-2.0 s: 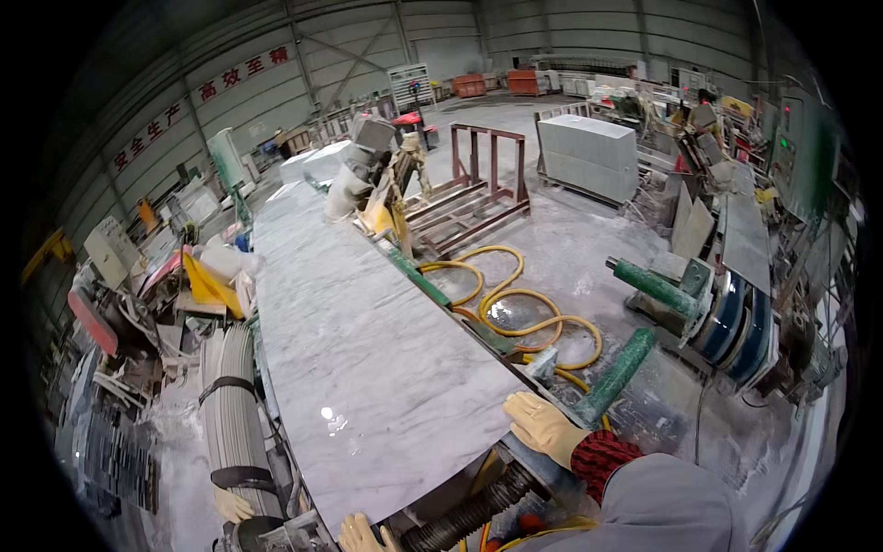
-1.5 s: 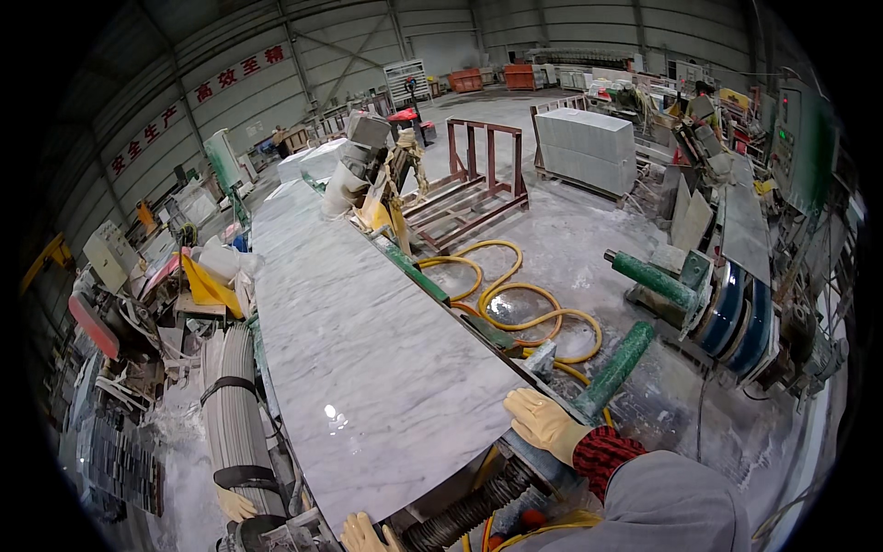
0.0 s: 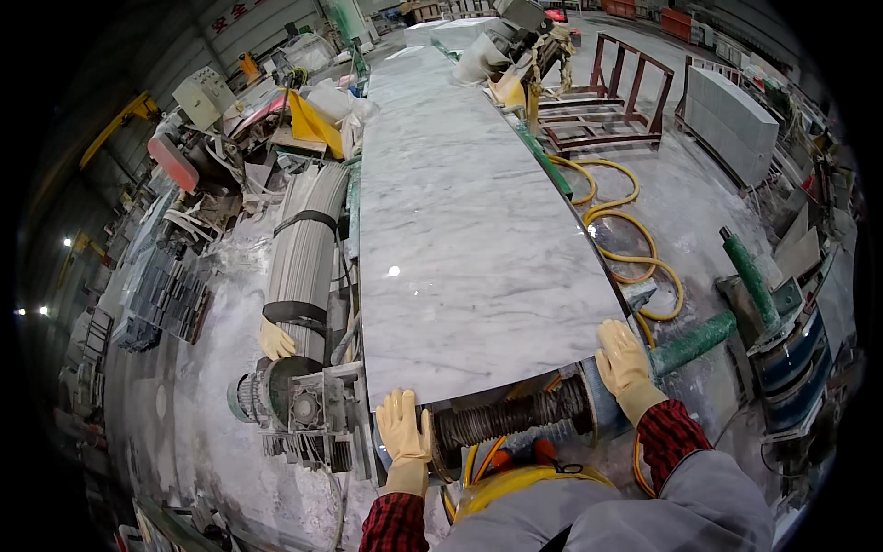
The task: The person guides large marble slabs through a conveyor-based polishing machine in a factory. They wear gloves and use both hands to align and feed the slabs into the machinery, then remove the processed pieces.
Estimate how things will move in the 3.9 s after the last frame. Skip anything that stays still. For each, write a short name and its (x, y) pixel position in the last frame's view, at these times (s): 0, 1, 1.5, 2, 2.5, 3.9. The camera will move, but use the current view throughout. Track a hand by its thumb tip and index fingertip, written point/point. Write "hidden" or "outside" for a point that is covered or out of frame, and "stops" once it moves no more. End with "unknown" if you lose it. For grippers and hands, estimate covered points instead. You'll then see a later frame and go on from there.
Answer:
white marble slab: (486, 310) (486, 310) (486, 310) (488, 319) (490, 320) (504, 334)
left hand: (425, 412)/(409, 393) (427, 418)/(411, 398) (427, 422)/(411, 403) (428, 425)/(413, 404) (426, 416)/(413, 393) (460, 424)/(447, 383)

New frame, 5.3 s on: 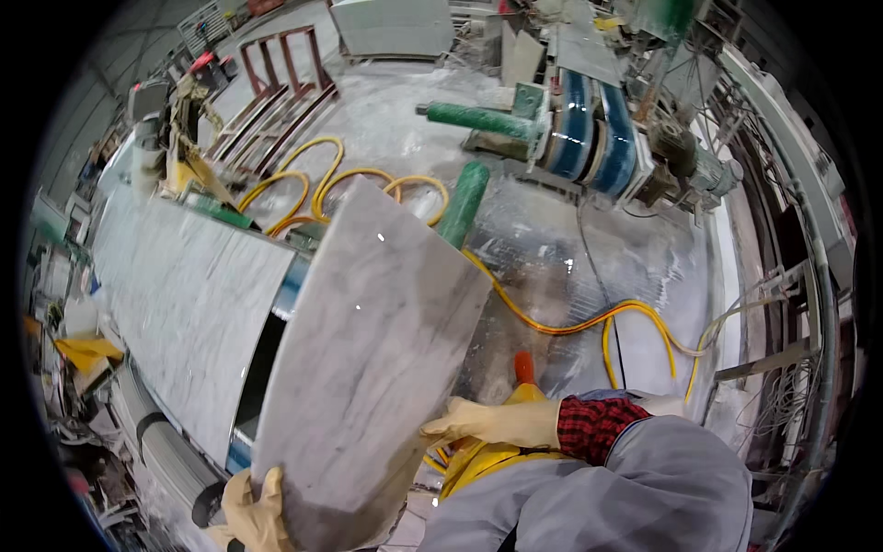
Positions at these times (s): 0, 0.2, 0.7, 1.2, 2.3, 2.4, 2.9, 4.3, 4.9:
white marble slab: (370, 366) (391, 277) (571, 154) (594, 184) (600, 111) (603, 104) (599, 96) (613, 70) (619, 73)
left hand: (272, 468)/(252, 468) (272, 412)/(253, 418) (497, 201)/(494, 217) (532, 198)/(523, 215) (538, 153)/(541, 167) (544, 152)/(543, 166) (543, 149)/(547, 161) (582, 133)/(583, 122) (582, 130)/(581, 121)
right hand: (423, 428)/(419, 423) (451, 354)/(450, 350) (600, 173)/(596, 179) (617, 194)/(628, 214) (619, 185)/(613, 196) (617, 176)/(614, 192) (619, 169)/(611, 177) (599, 143)/(604, 130) (594, 145)/(600, 131)

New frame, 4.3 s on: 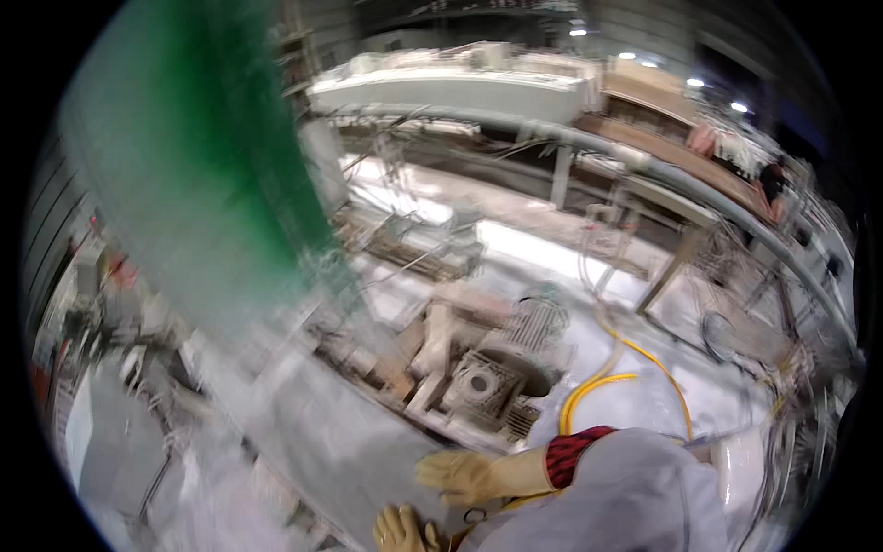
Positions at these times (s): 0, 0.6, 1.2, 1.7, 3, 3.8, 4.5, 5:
white marble slab: (345, 455) (349, 439) (365, 439) (351, 440) (358, 486) stops
left hand: (430, 524)/(406, 508) (419, 514)/(394, 498) (449, 544)/(432, 522) (437, 537)/(422, 517) outside outside outside unknown
right hand: (446, 498)/(421, 475) (432, 489)/(409, 466) (466, 491)/(449, 480) (459, 485)/(442, 476) (415, 541)/(380, 532) (431, 441)/(412, 445) unknown

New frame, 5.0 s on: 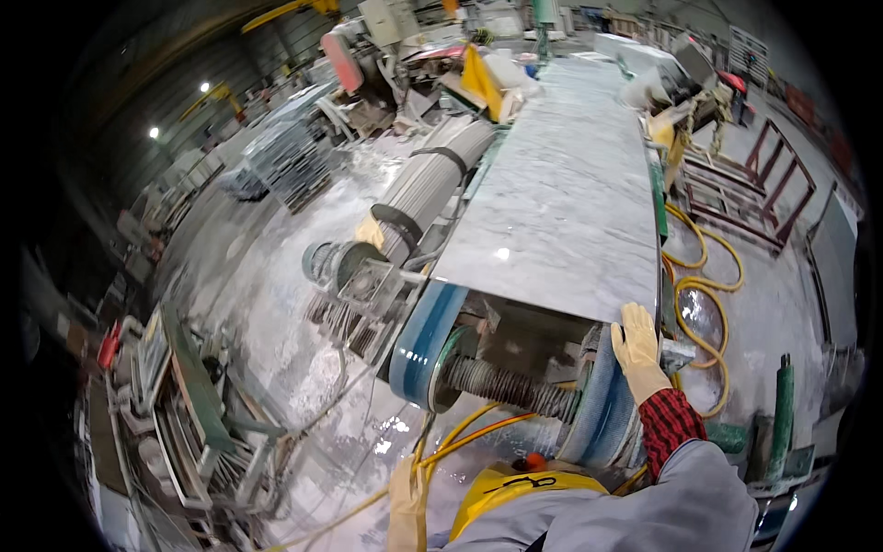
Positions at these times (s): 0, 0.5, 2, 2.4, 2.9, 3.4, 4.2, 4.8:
left hand: (419, 468)/(412, 456) (443, 340)/(438, 315) (451, 296)/(447, 281) (445, 300)/(443, 284) (451, 301)/(449, 282) stops

